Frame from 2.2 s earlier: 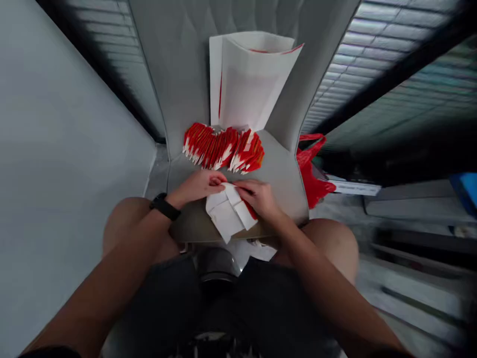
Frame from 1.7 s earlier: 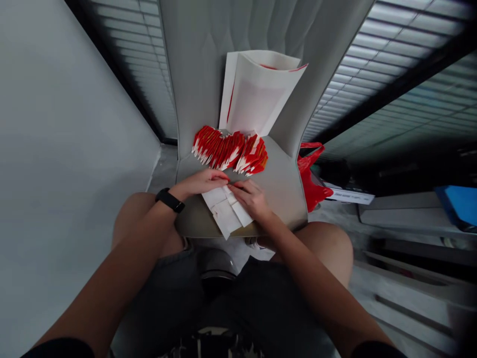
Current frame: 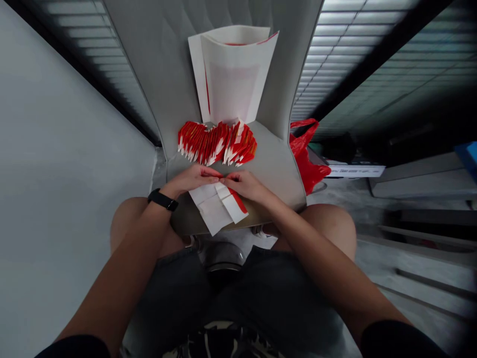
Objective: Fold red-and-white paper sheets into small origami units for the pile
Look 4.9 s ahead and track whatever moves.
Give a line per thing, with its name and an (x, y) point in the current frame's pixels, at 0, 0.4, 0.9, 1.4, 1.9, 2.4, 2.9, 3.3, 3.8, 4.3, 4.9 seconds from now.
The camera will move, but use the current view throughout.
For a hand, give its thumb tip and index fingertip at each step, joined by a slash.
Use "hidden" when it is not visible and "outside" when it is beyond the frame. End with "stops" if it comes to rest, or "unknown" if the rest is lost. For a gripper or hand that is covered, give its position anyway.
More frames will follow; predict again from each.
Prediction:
red-and-white folded paper sheet: (218, 206) (223, 209) (224, 206) (227, 206) (222, 194) (217, 200) stops
left hand: (220, 180)/(223, 177) (221, 185)/(222, 189) (223, 184)/(223, 187) (223, 182)/(224, 184) (204, 202)/(204, 200) (204, 213)/(201, 209) (202, 216)/(203, 213) (210, 223)/(210, 218) (210, 224)/(209, 220) (211, 223)/(209, 217) (209, 232)/(214, 223)
right hand: (221, 179)/(227, 189) (224, 184)/(225, 191) (228, 182)/(229, 188) (230, 180)/(227, 184) (240, 233)/(235, 229) (216, 232)/(212, 219) (217, 231)/(212, 228) (216, 226)/(216, 221) (220, 223)/(217, 219) (219, 220)/(220, 218) (220, 219)/(222, 218)

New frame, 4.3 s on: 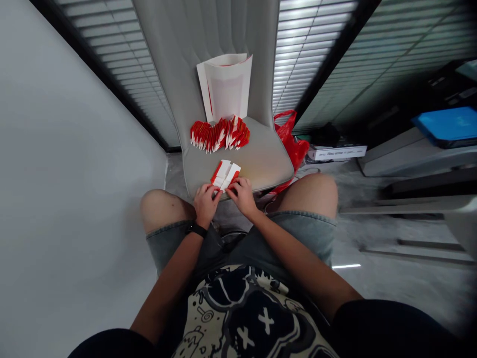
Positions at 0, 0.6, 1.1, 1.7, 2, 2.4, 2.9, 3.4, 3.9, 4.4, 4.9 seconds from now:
left hand: (220, 192)/(219, 189) (220, 199)/(223, 193) (224, 211)/(226, 194) (224, 213)/(224, 195) (225, 214)/(225, 196) (224, 213)/(227, 198) (219, 197)/(222, 192) (223, 206)/(224, 192) (226, 204)/(229, 191) (225, 178)/(230, 173) (225, 174)/(225, 163)
right hand: (226, 189)/(227, 189) (227, 190)/(229, 189) (227, 189)/(229, 186) (230, 190)/(229, 187) (230, 190)/(229, 188) (230, 190)/(229, 189) (230, 194)/(226, 190) (228, 200)/(224, 191) (238, 170)/(239, 170) (234, 166)/(231, 164) (233, 169)/(226, 167)

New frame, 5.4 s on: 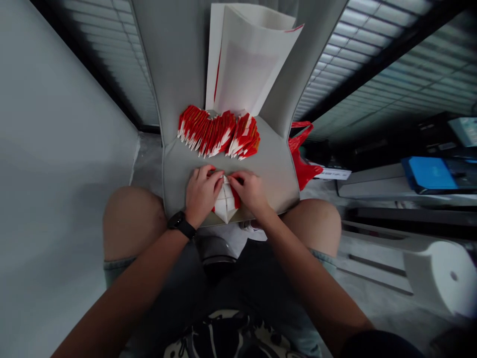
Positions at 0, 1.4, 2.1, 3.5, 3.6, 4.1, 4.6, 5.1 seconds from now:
red-and-white folded paper sheet: (226, 199) (241, 203) (249, 199) (245, 194) (246, 194) (248, 193) (238, 180) (221, 198)
left hand: (222, 180)/(223, 173) (241, 184)/(237, 183) (248, 181)/(236, 189) (240, 178)/(238, 182) (240, 178)/(239, 182) (244, 177)/(241, 182) (223, 176)/(224, 178) (204, 200)/(203, 191)
right hand: (230, 177)/(229, 180) (244, 188)/(238, 185) (248, 185)/(243, 183) (250, 176)/(246, 183) (251, 177)/(246, 183) (248, 177)/(240, 176) (252, 203)/(248, 191) (212, 227)/(209, 211)

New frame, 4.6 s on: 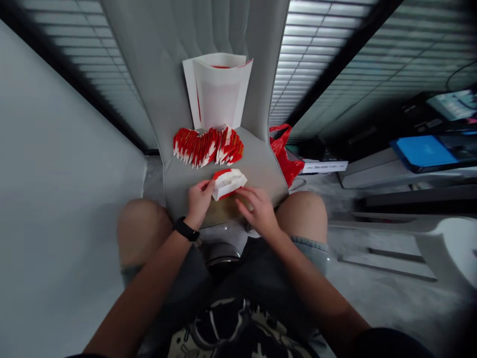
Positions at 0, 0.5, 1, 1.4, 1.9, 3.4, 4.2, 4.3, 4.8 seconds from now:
red-and-white folded paper sheet: (227, 183) (215, 200) (217, 204) (218, 201) (216, 199) (219, 202) (222, 212) stops
left hand: (214, 181)/(216, 183) (200, 203)/(198, 196) (202, 211)/(207, 208) (209, 216)/(208, 211) (206, 224)/(210, 215) (212, 234)/(214, 220) (213, 231)/(214, 217) (214, 231)/(215, 217) (213, 226)/(216, 217)
right hand: (238, 200)/(234, 190) (211, 227)/(206, 213) (214, 224)/(209, 219) (216, 213)/(219, 211) (216, 211)/(220, 210) (231, 192)/(231, 188) (237, 223)/(233, 208) (236, 221)/(233, 207) (236, 219)/(230, 210)

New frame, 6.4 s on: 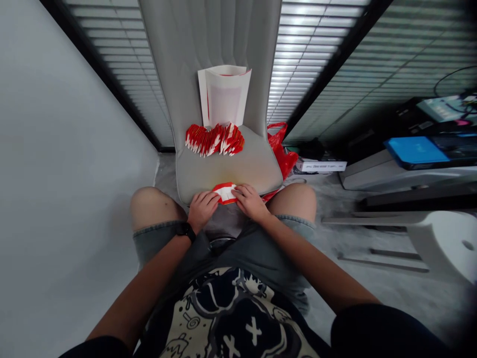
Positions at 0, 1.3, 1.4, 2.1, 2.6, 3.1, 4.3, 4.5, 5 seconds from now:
left hand: (217, 203)/(221, 198) (215, 200)/(219, 195) (215, 197)/(219, 193) (214, 192)/(215, 186) (223, 200)/(225, 186) (225, 203)/(228, 198) (222, 190)/(221, 185) (224, 192)/(222, 187) (219, 189)/(220, 189)
right hand: (237, 200)/(231, 191) (235, 196)/(231, 194) (235, 195)/(231, 193) (233, 185)/(230, 182) (226, 198)/(227, 180) (237, 200)/(233, 199) (228, 187)/(225, 188) stops

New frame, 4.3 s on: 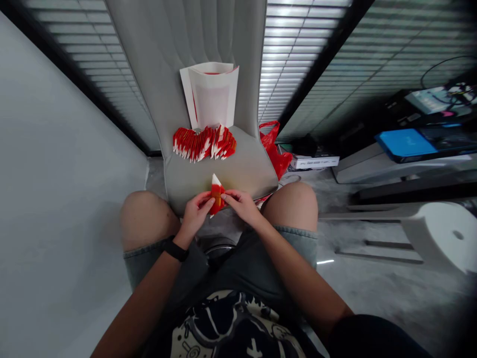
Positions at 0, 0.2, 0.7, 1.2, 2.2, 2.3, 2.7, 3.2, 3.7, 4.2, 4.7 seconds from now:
left hand: (215, 199)/(214, 193) (217, 202)/(215, 196) (212, 199)/(213, 198) (211, 198)/(213, 196) (214, 198)/(213, 194) (214, 198)/(213, 195) (215, 198)/(213, 195) (211, 194)/(212, 195) (208, 192)/(210, 193) (210, 193)/(210, 192) (212, 195)/(211, 193)

